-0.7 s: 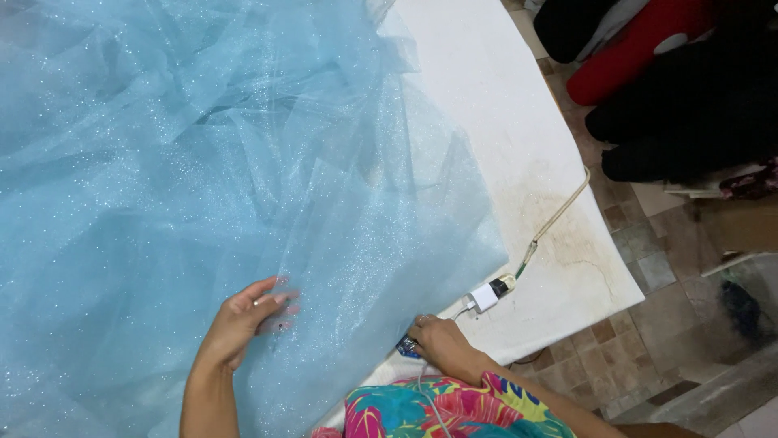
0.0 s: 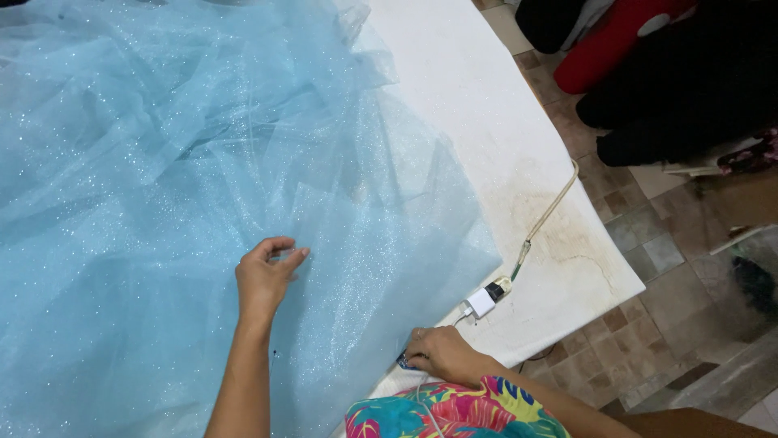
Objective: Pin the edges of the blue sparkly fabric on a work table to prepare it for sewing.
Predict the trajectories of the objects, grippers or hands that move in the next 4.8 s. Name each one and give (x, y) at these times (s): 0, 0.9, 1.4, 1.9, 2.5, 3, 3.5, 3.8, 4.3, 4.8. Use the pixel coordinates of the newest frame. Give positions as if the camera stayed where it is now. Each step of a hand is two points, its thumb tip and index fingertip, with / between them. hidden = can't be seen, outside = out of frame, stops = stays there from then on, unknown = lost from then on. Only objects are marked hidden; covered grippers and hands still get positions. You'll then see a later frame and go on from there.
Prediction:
dark-headed sewing pin: hidden hidden hidden hidden (304, 158) (303, 158) (301, 165) (301, 176) (301, 175) (300, 164)
left hand: (306, 251)/(297, 245) (297, 242)/(293, 243) (301, 240)/(295, 239) (301, 239)/(285, 223) (302, 205)/(304, 208) (302, 190)/(304, 194) (295, 194)/(297, 196) stops
right hand: (407, 362)/(410, 362) (307, 200)/(314, 184) (304, 200)/(311, 191) (312, 194)/(313, 176) (312, 194)/(302, 169) (312, 196)/(300, 170) (306, 196)/(301, 178) (306, 193)/(304, 188) (305, 191)/(304, 186) (302, 192)/(303, 179)

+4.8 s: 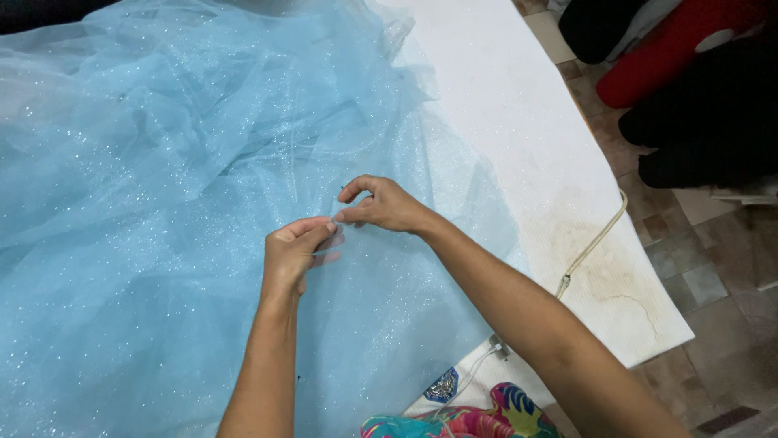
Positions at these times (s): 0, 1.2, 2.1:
dark-headed sewing pin: (340, 192) (346, 200) (376, 162)
left hand: (336, 227)/(333, 223) (332, 279)/(334, 274) (340, 241)/(339, 241)
right hand: (341, 222)/(343, 206) (339, 211)/(344, 212) (373, 175)/(366, 166)

